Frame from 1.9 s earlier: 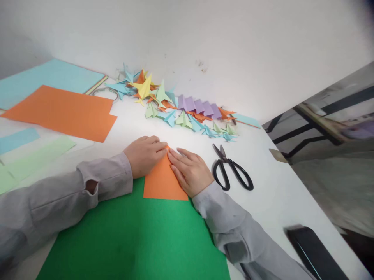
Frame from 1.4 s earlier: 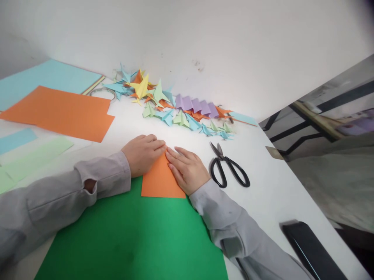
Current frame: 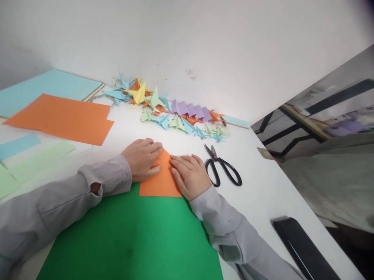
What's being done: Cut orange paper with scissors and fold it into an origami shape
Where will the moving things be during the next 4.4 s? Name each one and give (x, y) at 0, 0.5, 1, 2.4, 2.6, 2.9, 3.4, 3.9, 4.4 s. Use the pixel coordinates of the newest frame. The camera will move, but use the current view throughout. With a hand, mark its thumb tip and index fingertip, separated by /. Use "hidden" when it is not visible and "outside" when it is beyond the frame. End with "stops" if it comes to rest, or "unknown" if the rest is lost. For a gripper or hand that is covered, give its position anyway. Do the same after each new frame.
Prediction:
folded orange paper with pointed tip: (161, 177) (161, 176) (159, 172) (155, 195) (155, 197) (154, 198) (156, 195) (164, 186) (158, 199)
left hand: (160, 164)/(163, 150) (163, 166)/(164, 150) (156, 149)/(154, 139) (169, 162)/(163, 162) (168, 162)/(163, 163) (168, 164)/(162, 165) (162, 161)/(161, 164) (157, 158)/(156, 159) (171, 170)/(163, 173)
right hand: (173, 168)/(168, 161) (175, 174)/(171, 165) (164, 159)/(168, 150) (168, 159)/(168, 161) (167, 156)/(170, 162) (164, 157)/(166, 164) (169, 153)/(172, 160) (180, 148)/(183, 156) (168, 155)/(170, 163)

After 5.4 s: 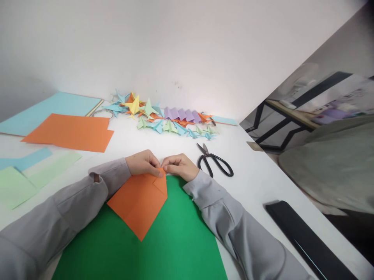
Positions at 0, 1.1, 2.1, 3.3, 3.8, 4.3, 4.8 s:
folded orange paper with pointed tip: (142, 199) (151, 190) (168, 202) (170, 203) (169, 203) (170, 203) (163, 192)
left hand: (163, 176)/(154, 178) (164, 162)/(160, 167) (162, 166)/(161, 168) (162, 164)/(160, 169) (162, 168)/(160, 169) (167, 168)/(160, 169) (162, 158)/(155, 159)

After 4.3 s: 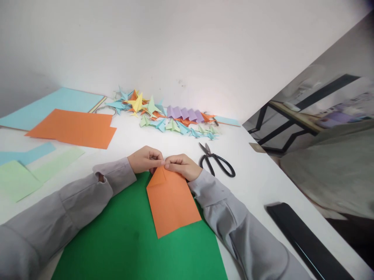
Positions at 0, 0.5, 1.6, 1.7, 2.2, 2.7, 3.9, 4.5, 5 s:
folded orange paper with pointed tip: (172, 201) (164, 190) (170, 191) (170, 192) (173, 196) (177, 199) (166, 176) (167, 171) (165, 167)
left hand: (169, 166)/(163, 167) (165, 156)/(158, 157) (166, 149)/(161, 160) (167, 151)/(161, 158) (164, 162)/(162, 163) (164, 167)/(162, 168) (166, 159)/(162, 159) (166, 151)/(167, 151) (159, 147)/(158, 148)
right hand: (164, 167)/(167, 171) (170, 164)/(171, 168) (162, 163)/(166, 167) (162, 163)/(166, 167) (160, 166)/(165, 170) (161, 172)/(166, 174) (164, 158)/(167, 160) (171, 148)/(168, 157) (172, 148)/(170, 150)

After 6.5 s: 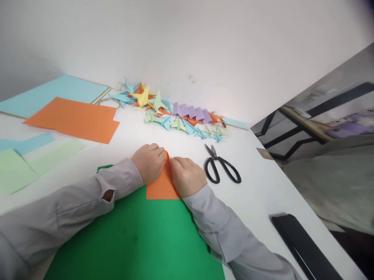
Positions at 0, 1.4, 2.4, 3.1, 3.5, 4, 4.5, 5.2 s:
left hand: (165, 161)/(163, 159) (162, 159)/(164, 156) (156, 157)/(161, 157) (154, 156)/(163, 153) (155, 156)/(165, 153) (155, 156)/(163, 155) (156, 156)/(163, 154) (155, 155)/(165, 149)
right hand: (175, 163)/(171, 163) (169, 171)/(160, 161) (170, 169)/(162, 161) (171, 170)/(162, 162) (172, 170)/(162, 163) (173, 170)/(163, 165) stops

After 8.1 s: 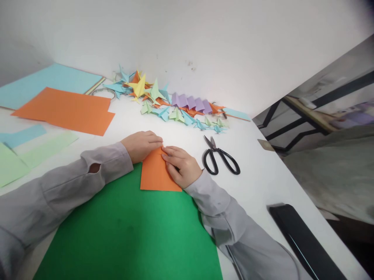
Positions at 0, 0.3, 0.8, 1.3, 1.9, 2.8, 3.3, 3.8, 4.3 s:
left hand: (152, 146)/(163, 146) (153, 147)/(162, 144) (152, 147)/(163, 146) (157, 156)/(163, 147) (161, 158)/(164, 148) (161, 159)/(161, 149) (160, 160)/(162, 148) (158, 155)/(160, 146) (157, 161)/(162, 157)
right hand: (169, 162)/(159, 158) (169, 162)/(159, 158) (169, 162)/(159, 158) (169, 162)/(159, 158) (166, 161)/(159, 156) (160, 192)/(169, 166) (178, 179)/(173, 169) (159, 157)/(159, 153) (156, 162)/(162, 148)

